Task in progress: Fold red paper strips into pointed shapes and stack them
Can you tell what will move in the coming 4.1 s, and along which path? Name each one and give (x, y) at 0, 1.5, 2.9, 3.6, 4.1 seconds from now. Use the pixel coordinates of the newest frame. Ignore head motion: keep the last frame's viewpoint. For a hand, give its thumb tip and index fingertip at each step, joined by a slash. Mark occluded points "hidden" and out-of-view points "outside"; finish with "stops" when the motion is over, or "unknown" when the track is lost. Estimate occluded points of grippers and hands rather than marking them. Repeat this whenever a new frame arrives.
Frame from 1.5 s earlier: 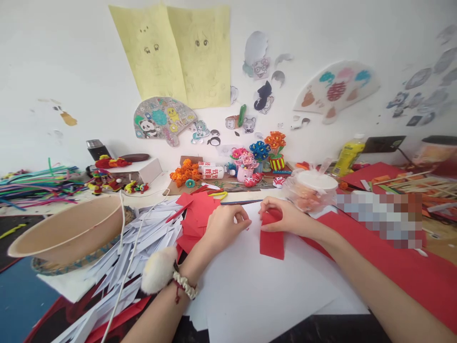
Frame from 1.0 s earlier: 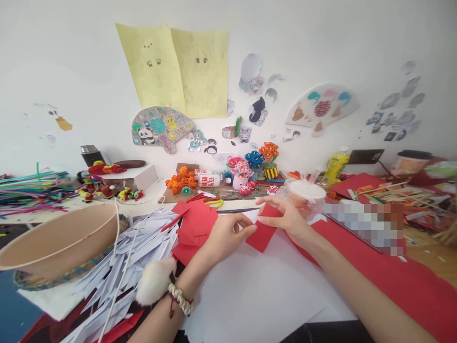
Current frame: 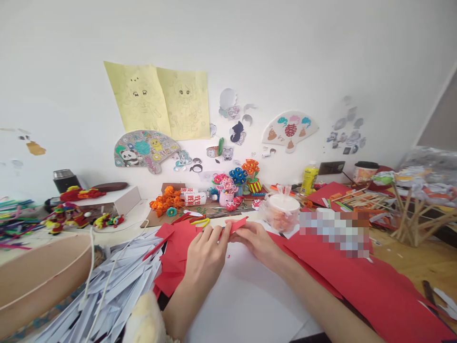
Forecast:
small red paper strip: (236, 227) (232, 251) (237, 258) (237, 261) (241, 259)
left hand: (221, 236)/(230, 225) (234, 230)/(235, 238) (236, 231)/(236, 244) (232, 230)/(234, 246) (236, 232)/(237, 246)
right hand: (234, 230)/(228, 229) (237, 230)/(235, 233) (237, 231)/(237, 236) (238, 233)/(238, 241) (238, 231)/(239, 240)

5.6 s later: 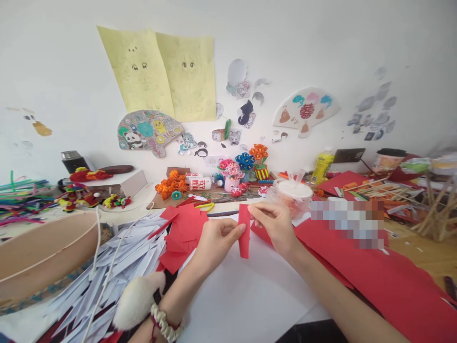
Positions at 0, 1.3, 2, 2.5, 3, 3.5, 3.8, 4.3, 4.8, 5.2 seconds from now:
small red paper strip: (244, 231) (252, 218) (249, 229) (241, 242) (255, 213) (236, 214) (245, 233) (252, 238) (216, 199) (243, 214)
left hand: (247, 224)/(246, 240) (238, 218)/(239, 239) (244, 228)/(241, 245) (239, 228)/(239, 243) (231, 218)/(234, 232) (226, 205)/(224, 221) (240, 219)/(232, 237) (237, 218)/(231, 238) (203, 195)/(202, 211) (236, 215)/(234, 230)
right hand: (250, 207)/(249, 213) (261, 198)/(258, 202) (246, 212)/(253, 219) (239, 219)/(244, 227) (260, 195)/(264, 203) (246, 207)/(246, 216) (239, 220)/(236, 229) (241, 225)/(242, 233) (245, 212)/(240, 217) (247, 210)/(239, 209)

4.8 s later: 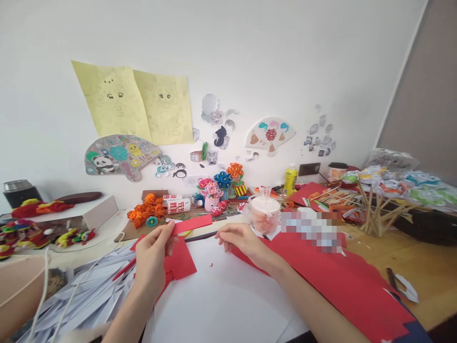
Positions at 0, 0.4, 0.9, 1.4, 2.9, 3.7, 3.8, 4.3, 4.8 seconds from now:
small red paper strip: (191, 225) (219, 238) (222, 240) (224, 256) (213, 263) (216, 262) (216, 261) (221, 258) (222, 259)
left hand: (178, 223)/(177, 240) (212, 240)/(212, 255) (224, 259)/(216, 255) (219, 248)/(218, 256) (213, 242)/(212, 239) (205, 245)/(212, 238) (203, 246)/(214, 236) (212, 245)/(217, 236) (207, 235)/(213, 239)
right hand: (220, 236)/(217, 241) (221, 233)/(215, 233) (219, 237)/(212, 228) (216, 240)/(220, 247) (216, 248)/(219, 253) (215, 241)/(214, 247) (215, 240)/(216, 249) (218, 237)/(212, 241) unknown

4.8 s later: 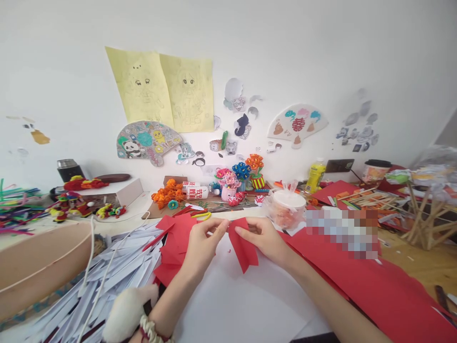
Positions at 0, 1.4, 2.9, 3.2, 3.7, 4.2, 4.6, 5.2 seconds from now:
small red paper strip: (243, 245) (247, 245) (248, 244) (248, 244) (248, 243) (248, 245) (247, 249) (235, 226)
left hand: (229, 220)/(233, 225) (232, 223)/(231, 230) (234, 228)/(226, 244) (233, 229)/(225, 245) (234, 230)/(227, 245) (234, 228)/(225, 243) (236, 229)/(231, 237) (227, 227)/(216, 235)

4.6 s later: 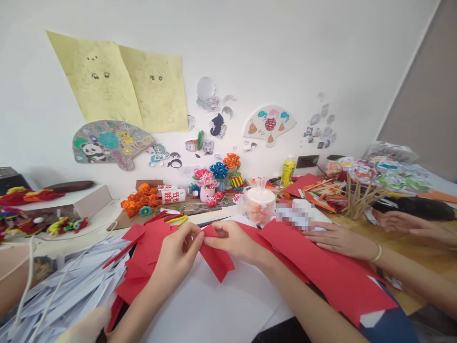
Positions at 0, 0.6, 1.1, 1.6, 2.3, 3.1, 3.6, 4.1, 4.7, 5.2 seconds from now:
small red paper strip: (216, 253) (206, 231) (215, 216) (219, 216) (208, 213) (201, 215) stops
left hand: (205, 234)/(201, 242) (196, 233)/(185, 243) (208, 229)/(201, 242) (203, 242)/(214, 234) (203, 240)/(210, 237) (203, 238)/(207, 235) (202, 238)/(206, 236) stops
right hand: (202, 242)/(207, 243) (208, 231)/(213, 217) (206, 231)/(207, 237) (214, 237)/(216, 241) (212, 226)/(215, 235) unknown

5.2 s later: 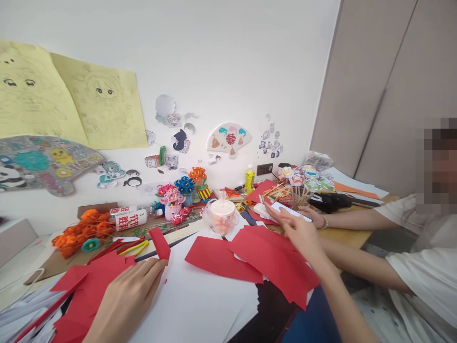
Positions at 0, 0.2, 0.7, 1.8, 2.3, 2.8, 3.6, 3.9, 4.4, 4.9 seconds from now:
small red paper strip: (159, 244) (158, 243) (149, 239) (159, 235) (161, 237) stops
left hand: (160, 272)/(166, 267) (158, 271)/(164, 266) (151, 267)/(158, 258) (158, 255)/(150, 258) (160, 255)/(153, 260) (160, 254)/(155, 259) (154, 257)/(153, 265) stops
right hand: (283, 220)/(277, 216) (239, 239)/(227, 234) (154, 237)/(153, 256) (158, 259)/(153, 252) (156, 261)/(151, 256) (155, 265)/(152, 263) (155, 266)/(151, 266) (153, 265)/(150, 266) (155, 259)/(152, 264) (155, 259)/(151, 265)

